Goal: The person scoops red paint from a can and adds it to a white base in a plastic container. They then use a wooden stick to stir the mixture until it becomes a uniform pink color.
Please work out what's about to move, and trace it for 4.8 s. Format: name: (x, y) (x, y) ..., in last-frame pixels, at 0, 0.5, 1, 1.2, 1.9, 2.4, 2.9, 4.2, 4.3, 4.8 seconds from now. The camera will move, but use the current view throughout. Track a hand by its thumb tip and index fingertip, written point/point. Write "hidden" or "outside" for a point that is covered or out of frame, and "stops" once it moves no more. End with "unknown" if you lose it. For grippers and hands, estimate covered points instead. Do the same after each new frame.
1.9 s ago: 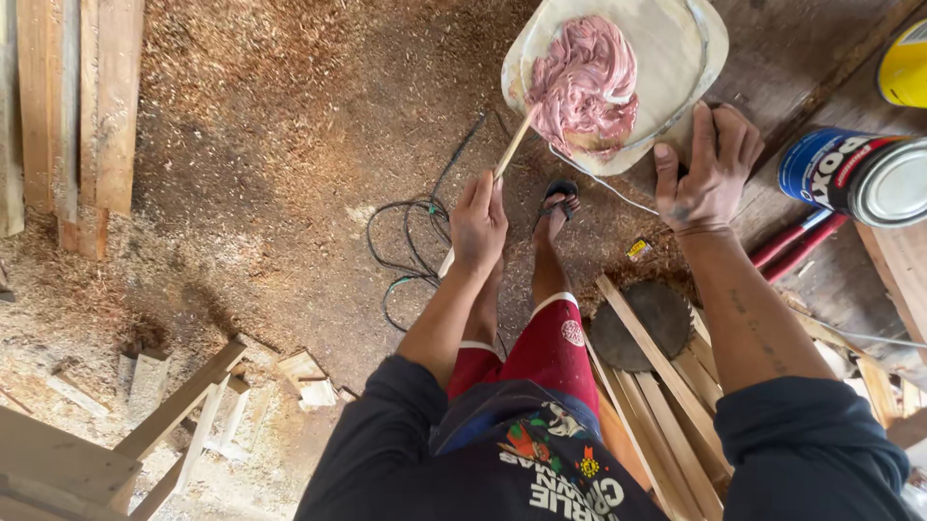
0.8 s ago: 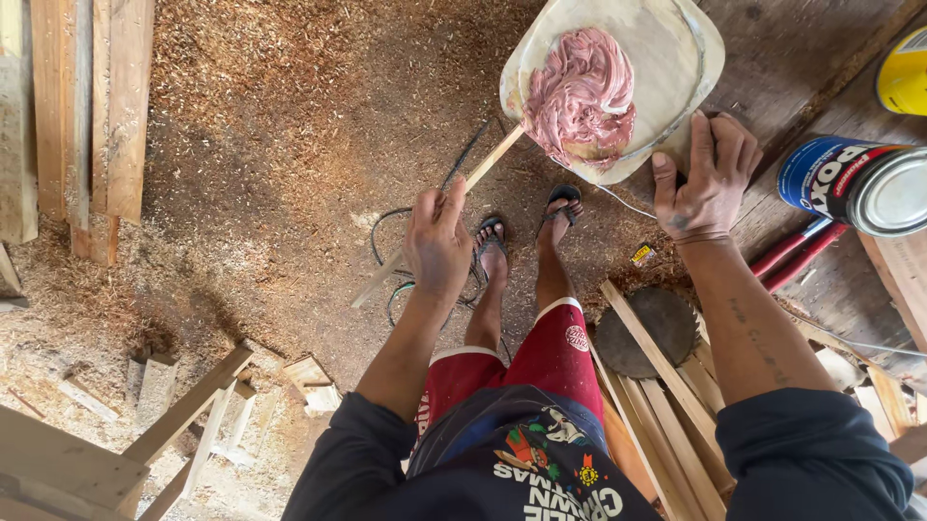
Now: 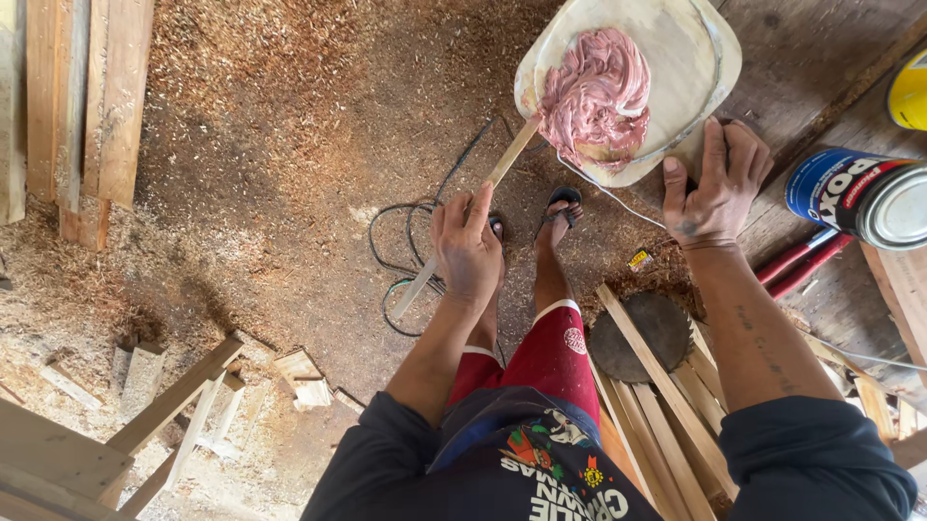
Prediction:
wooden stirring stick: (468, 214) (469, 220) (519, 195) (512, 228) (507, 252) (494, 188) (509, 170) (513, 218) (506, 223) (502, 210)
square plastic mixing container: (627, 84) (627, 81) (625, 89) (624, 90) (627, 84) (622, 79) (620, 96) (615, 89) (613, 97) (620, 94)
left hand: (483, 219)/(487, 186) (481, 216)/(480, 198) (529, 185)/(521, 183) (520, 222)/(513, 218) (522, 239)/(526, 213) (497, 225)/(501, 178) (513, 177)/(506, 154) (514, 202)/(528, 215) (509, 205)/(524, 214) (510, 198)/(512, 208)

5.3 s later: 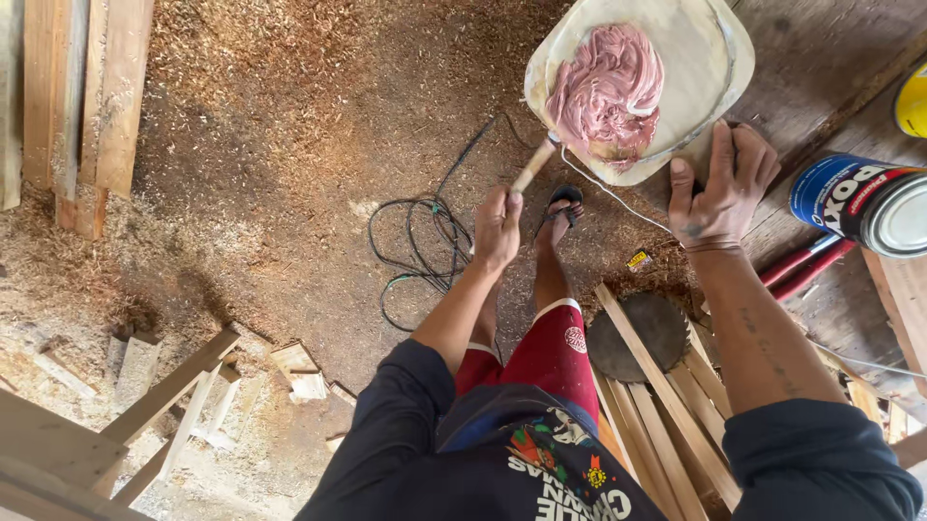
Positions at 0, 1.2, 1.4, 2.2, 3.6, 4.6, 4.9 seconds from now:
wooden stirring stick: (508, 200) (515, 159) (520, 169) (462, 186) outside (436, 29) (508, 133)
left hand: (517, 194)/(519, 209) (517, 154)/(521, 160) (522, 155)/(527, 162) (486, 185)/(489, 155) (493, 57)/(502, 65) (521, 87)/(509, 81) (572, 138)/(592, 111)
right hand: (678, 162)/(716, 132) (673, 162)/(713, 129) (679, 164)/(716, 132) (686, 173)/(727, 140) (664, 181)/(705, 151) (678, 181)/(720, 152) (672, 176)/(716, 145)

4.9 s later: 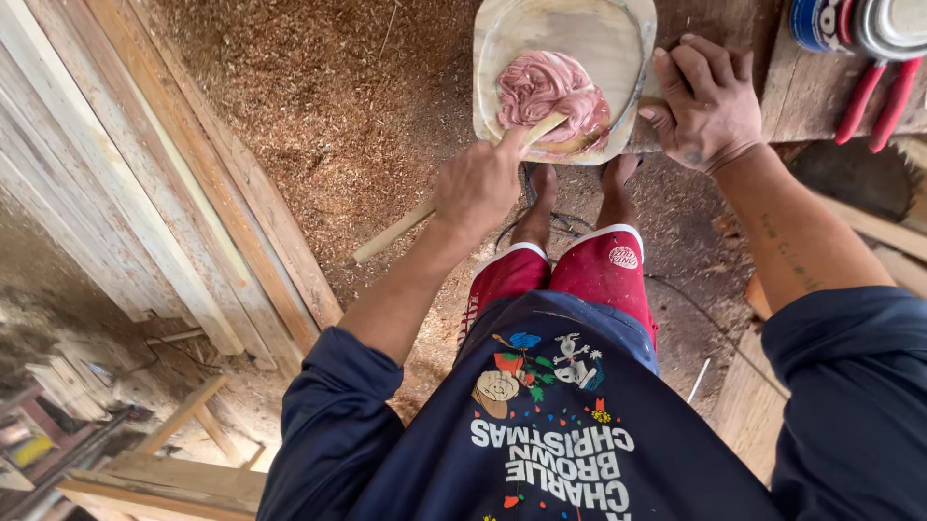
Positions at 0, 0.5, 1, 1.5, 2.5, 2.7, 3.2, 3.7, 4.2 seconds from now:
wooden stirring stick: (461, 185) (464, 192) (435, 201) (494, 198) (524, 217) (559, 223) (563, 224) (572, 158) (569, 211)
square plastic mixing container: (563, 74) (578, 65) (568, 72) (561, 62) (573, 81) (572, 77) (568, 81) (583, 77) (588, 92)
left hand: (507, 157)/(513, 128) (513, 164)/(524, 138) (506, 163)/(519, 144) (532, 153)/(543, 139) (546, 221)/(539, 176) (571, 227)/(563, 186) (575, 204)/(573, 150) (580, 173)/(570, 117) (572, 184)/(571, 121)
right hand: (643, 113)/(662, 61) (646, 105)/(668, 64) (639, 105)/(662, 59) (639, 100)/(661, 52) (610, 177)/(656, 136) (593, 180)/(637, 160) (591, 176)/(634, 157) (588, 181)/(640, 161) (589, 178)/(637, 144)

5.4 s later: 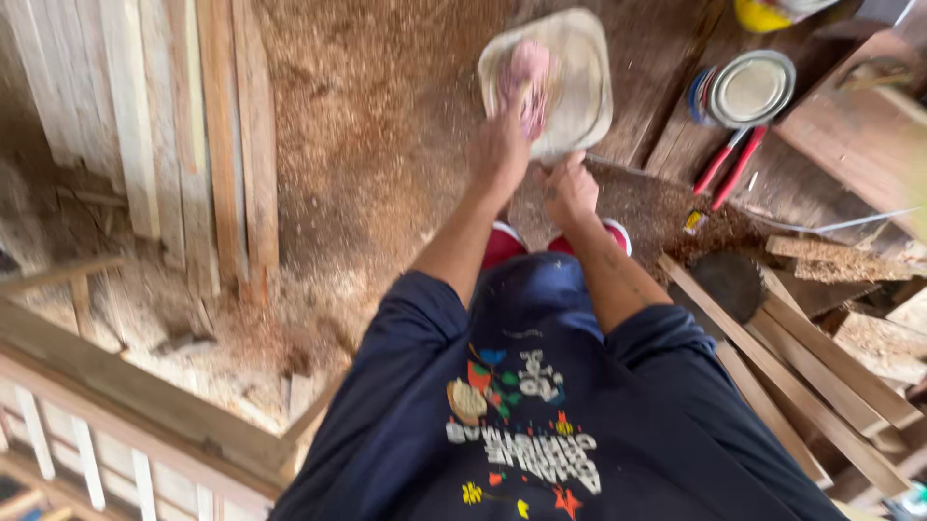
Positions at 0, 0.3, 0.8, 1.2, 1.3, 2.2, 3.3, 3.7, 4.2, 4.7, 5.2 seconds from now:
wooden stirring stick: (508, 127) (502, 131) (514, 145) (510, 186) (516, 137) (471, 159) (471, 171) (439, 168) (447, 150) (481, 171) (437, 114)
square plastic mixing container: (546, 85) (547, 77) (557, 79) (552, 109) (547, 88) (559, 74) (562, 84) (562, 84) (577, 92) (575, 107) (584, 92)
left hand: (515, 158)/(519, 109) (514, 157)/(514, 109) (515, 156)/(524, 105) (525, 141)/(522, 94) (528, 143)/(528, 99) (505, 149)/(514, 123) (498, 147)/(512, 121) (477, 148)/(480, 146) (490, 148)/(484, 151) (512, 145)/(509, 148) (488, 117)/(480, 125)
right hand: (535, 178)/(571, 169) (538, 169)/(578, 161) (541, 167)/(577, 159) (540, 175)/(583, 167) (538, 175)/(581, 169) (595, 142)/(624, 104) (597, 137)/(626, 108) (600, 141)/(628, 110) (611, 155)/(641, 125) stops

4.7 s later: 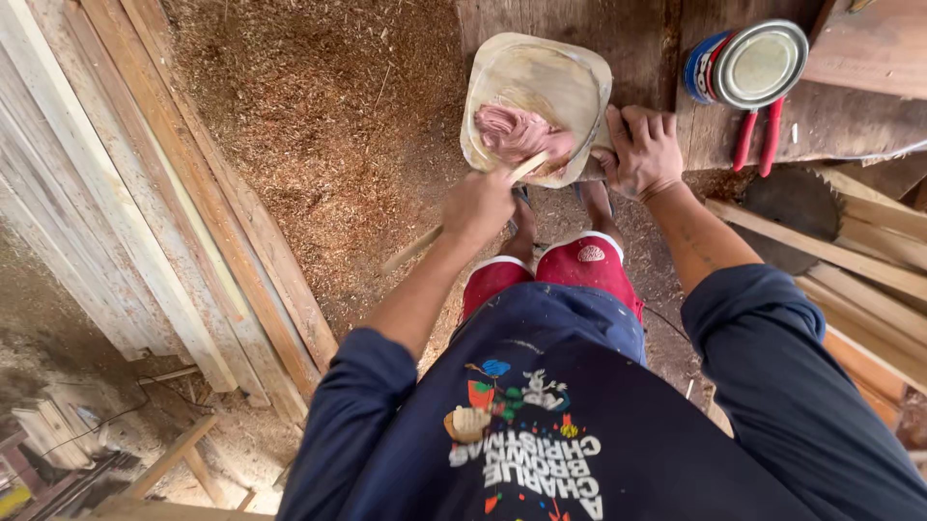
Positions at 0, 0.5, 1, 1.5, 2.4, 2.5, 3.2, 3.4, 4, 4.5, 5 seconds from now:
wooden stirring stick: (466, 211) (404, 176) (367, 143) (377, 152) (416, 172) (423, 170) (384, 194) (428, 188) (386, 183) (447, 187) (398, 177)
square plastic mixing container: (536, 110) (538, 93) (535, 91) (527, 91) (534, 81) (541, 91) (523, 86) (527, 91) (527, 93) (523, 84) (532, 88)
left hand: (486, 175)/(486, 179) (452, 158)/(449, 168) (420, 136)/(418, 154) (433, 134)/(420, 145) (462, 155)/(455, 172) (457, 155)/(454, 166) (419, 175)/(423, 181) (456, 167)/(462, 172) (449, 164)/(453, 176) (470, 167)/(474, 163) (440, 159)/(443, 158)

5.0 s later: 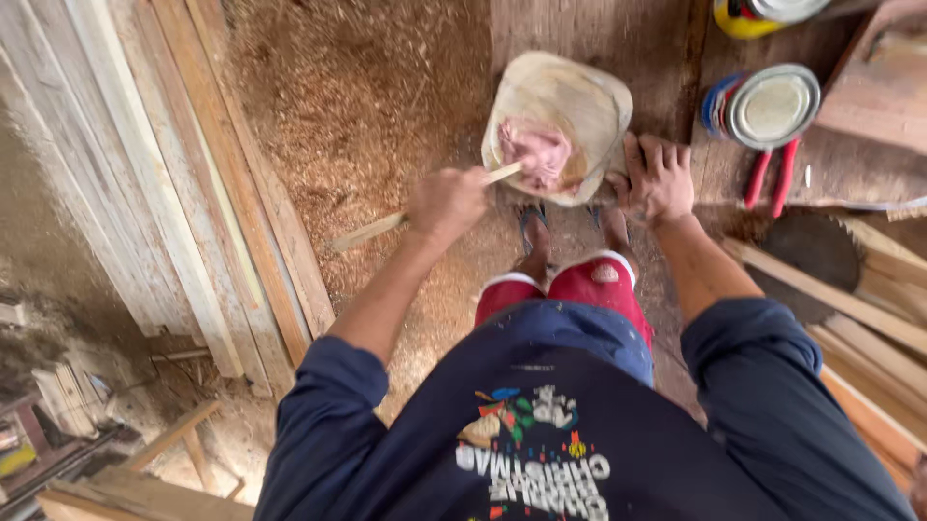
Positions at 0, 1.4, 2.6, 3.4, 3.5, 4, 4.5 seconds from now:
wooden stirring stick: (427, 205) (440, 208) (478, 237) (497, 246) (526, 252) (545, 229) (554, 249)
left hand: (467, 190)/(471, 189) (460, 185)/(462, 190) (503, 205)/(511, 198) (518, 232)/(514, 212) (532, 243)/(519, 214) (553, 207)/(542, 188) (558, 200)/(549, 179)
right hand: (609, 176)/(626, 138) (609, 184)/(628, 146) (605, 179)/(622, 138) (601, 181)/(622, 140) (593, 189)/(620, 150) (573, 204)/(614, 188) (577, 199)/(611, 182)

